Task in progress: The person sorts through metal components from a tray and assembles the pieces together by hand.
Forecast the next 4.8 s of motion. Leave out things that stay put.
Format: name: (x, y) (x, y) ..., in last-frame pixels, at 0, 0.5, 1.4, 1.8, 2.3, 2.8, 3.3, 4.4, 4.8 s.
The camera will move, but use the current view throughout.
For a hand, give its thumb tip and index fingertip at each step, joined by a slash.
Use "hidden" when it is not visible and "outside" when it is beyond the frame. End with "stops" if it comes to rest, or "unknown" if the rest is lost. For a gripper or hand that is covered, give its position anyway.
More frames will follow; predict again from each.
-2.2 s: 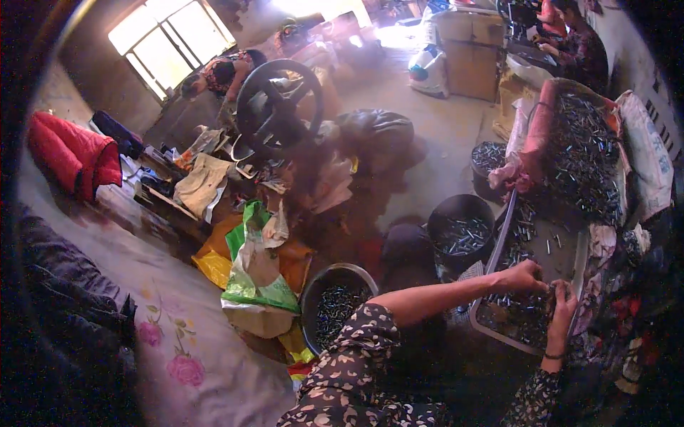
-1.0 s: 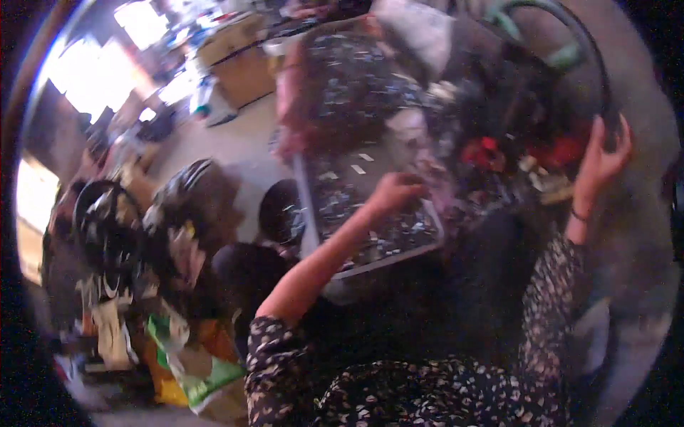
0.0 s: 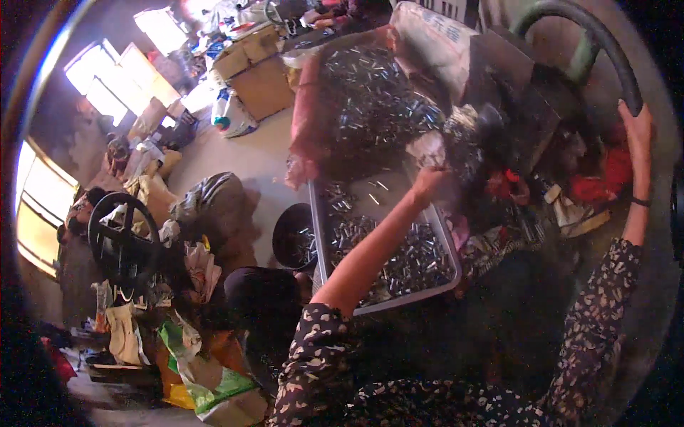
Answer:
black-rimmed handwheel with green spokes: (580, 62) (563, 48) (607, 73) (619, 92) hidden hidden hidden hidden hidden
handful of small metal tubes: (446, 176) (435, 172) (446, 176) (456, 175) (336, 207) (352, 216) (356, 224) hidden hidden
left hand: (452, 170)/(455, 173) (441, 163)/(442, 166) (450, 171)/(451, 174) (454, 169)/(452, 173) (344, 212)/(344, 191) (336, 204)/(348, 206) (345, 206)/(356, 206) (351, 193)/(354, 180) (359, 191)/(358, 185)
right hand: (618, 95)/(626, 97) (611, 71)/(621, 62) (622, 83)/(635, 90) (631, 108)/(646, 110) (404, 210)/(404, 202) (374, 201)/(371, 198) (392, 181)/(394, 168) (406, 208)/(402, 196) (404, 202)/(394, 193)

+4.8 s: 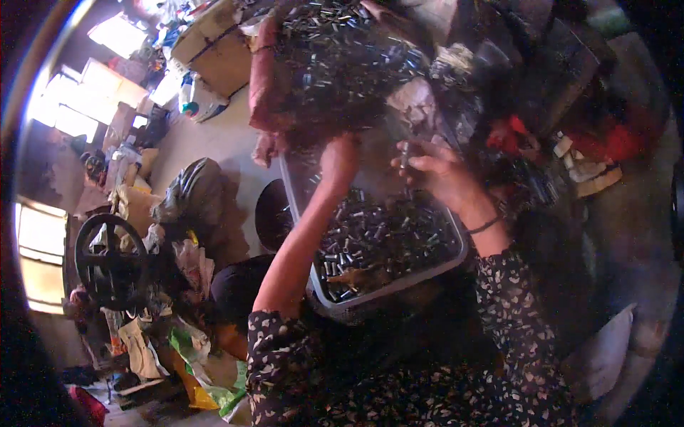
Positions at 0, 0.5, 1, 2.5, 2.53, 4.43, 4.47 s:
handful of small metal tubes: hidden (367, 189) (374, 191) (401, 202) (400, 203) (395, 194) (394, 194)
small shiny metal tube: (405, 156) (389, 178) (395, 175) (411, 185) (409, 185) (403, 181) (402, 182)
left hand: (359, 150)/(356, 143) (365, 182)/(372, 173) (375, 198)/(376, 185) (393, 197)/(402, 198) (395, 197)/(404, 198) (389, 191)/(394, 188) (389, 190)/(395, 188)
right hand: (417, 161)/(403, 151) (400, 180)/(394, 171) (396, 172)/(393, 172) (415, 185)/(412, 189) (418, 184)/(414, 189) (407, 174)/(405, 180) (408, 173)/(405, 180)

